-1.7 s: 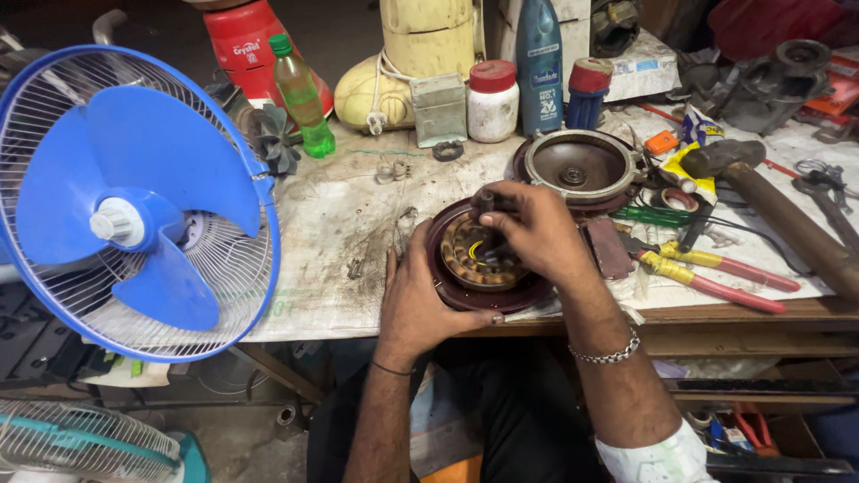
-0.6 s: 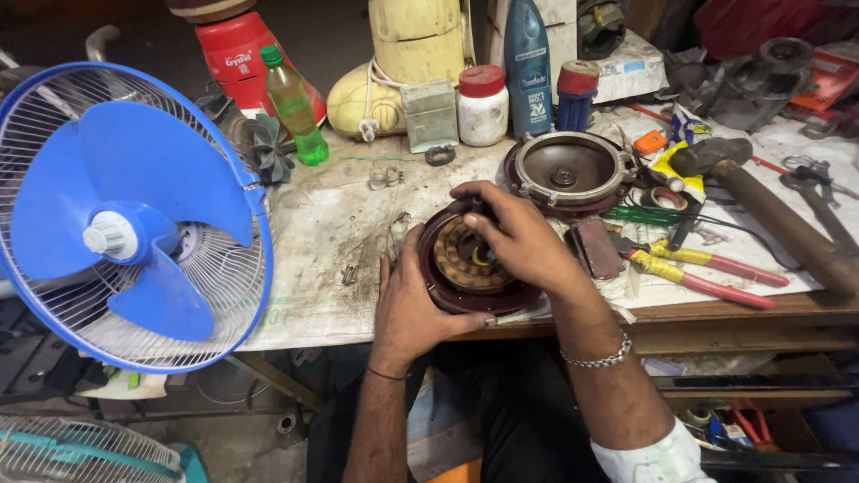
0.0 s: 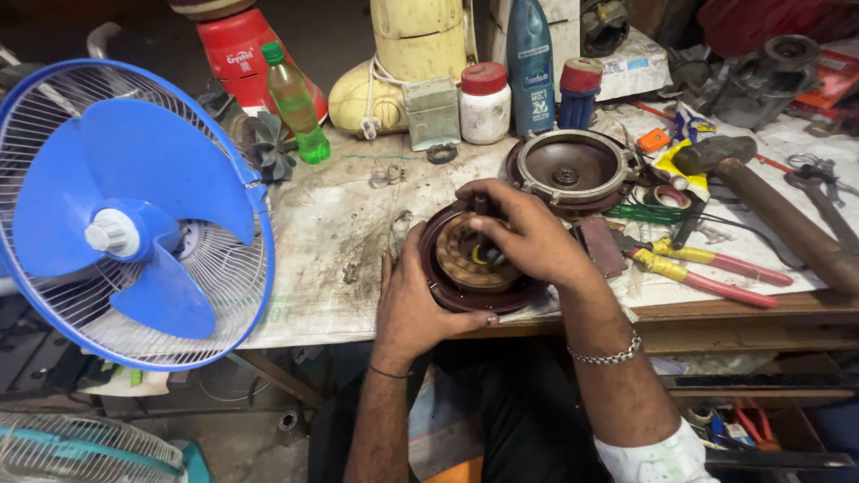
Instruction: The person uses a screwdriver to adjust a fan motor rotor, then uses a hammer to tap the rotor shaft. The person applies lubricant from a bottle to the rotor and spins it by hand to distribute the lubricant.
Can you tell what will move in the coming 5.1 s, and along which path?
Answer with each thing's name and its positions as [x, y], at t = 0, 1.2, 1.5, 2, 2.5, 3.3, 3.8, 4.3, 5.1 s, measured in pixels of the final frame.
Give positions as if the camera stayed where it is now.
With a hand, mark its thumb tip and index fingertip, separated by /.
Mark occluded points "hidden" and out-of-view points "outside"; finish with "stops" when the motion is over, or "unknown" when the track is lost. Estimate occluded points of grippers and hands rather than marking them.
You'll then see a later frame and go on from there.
right hand: [465, 220]/[468, 192] [466, 221]/[488, 202] [469, 217]/[477, 186] [472, 215]/[471, 190] [471, 215]/[470, 190] [467, 213]/[484, 193] [464, 216]/[480, 198] [469, 209]/[471, 193] [468, 214]/[482, 200]

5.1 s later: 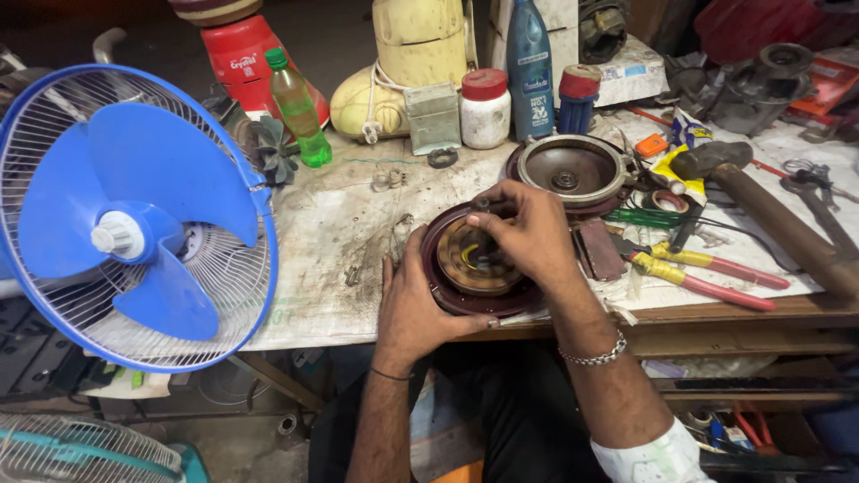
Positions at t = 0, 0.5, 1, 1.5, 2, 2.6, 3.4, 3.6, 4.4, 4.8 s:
copper-wound fan motor rotor with shaft: [479, 255] [479, 255] [478, 255] [478, 254] [479, 254] [480, 257] [487, 251] [491, 249] [495, 246] [498, 245]
left hand: [491, 322]/[415, 226] [490, 321]/[416, 225] [491, 322]/[417, 227] [489, 322]/[418, 227] [491, 321]/[417, 225] [492, 322]/[415, 226] [494, 317]/[420, 222] [494, 313]/[421, 219] [503, 310]/[424, 217] [503, 308]/[425, 217]
right hand: [468, 218]/[483, 204] [473, 214]/[477, 200] [471, 219]/[473, 201] [471, 219]/[475, 199] [472, 220]/[482, 199] [469, 226]/[485, 199] [483, 229]/[510, 196] [516, 264]/[499, 193] [529, 221]/[518, 209] [520, 282]/[508, 265]

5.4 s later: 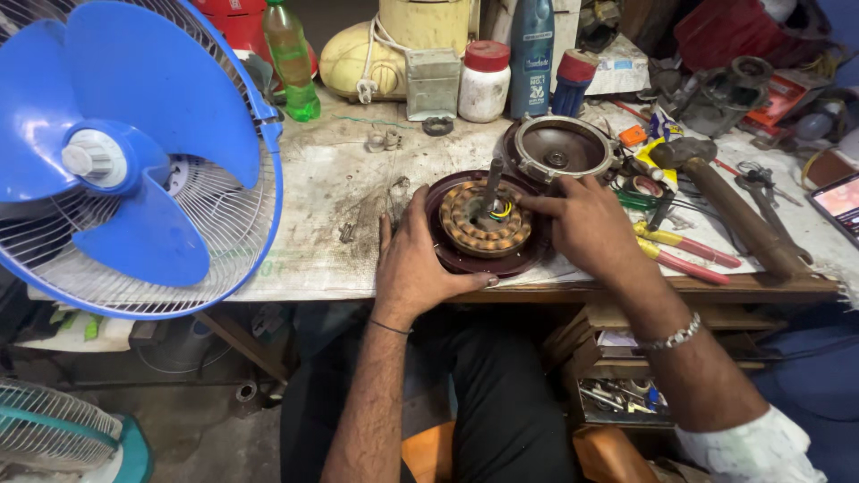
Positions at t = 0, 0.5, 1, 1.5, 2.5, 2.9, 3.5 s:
right hand: [559, 221]/[523, 201] [507, 273]/[473, 239] [569, 212]/[536, 186] [471, 238]/[477, 217] [528, 184]/[525, 168] [487, 244]/[510, 172] [500, 244]/[514, 178]

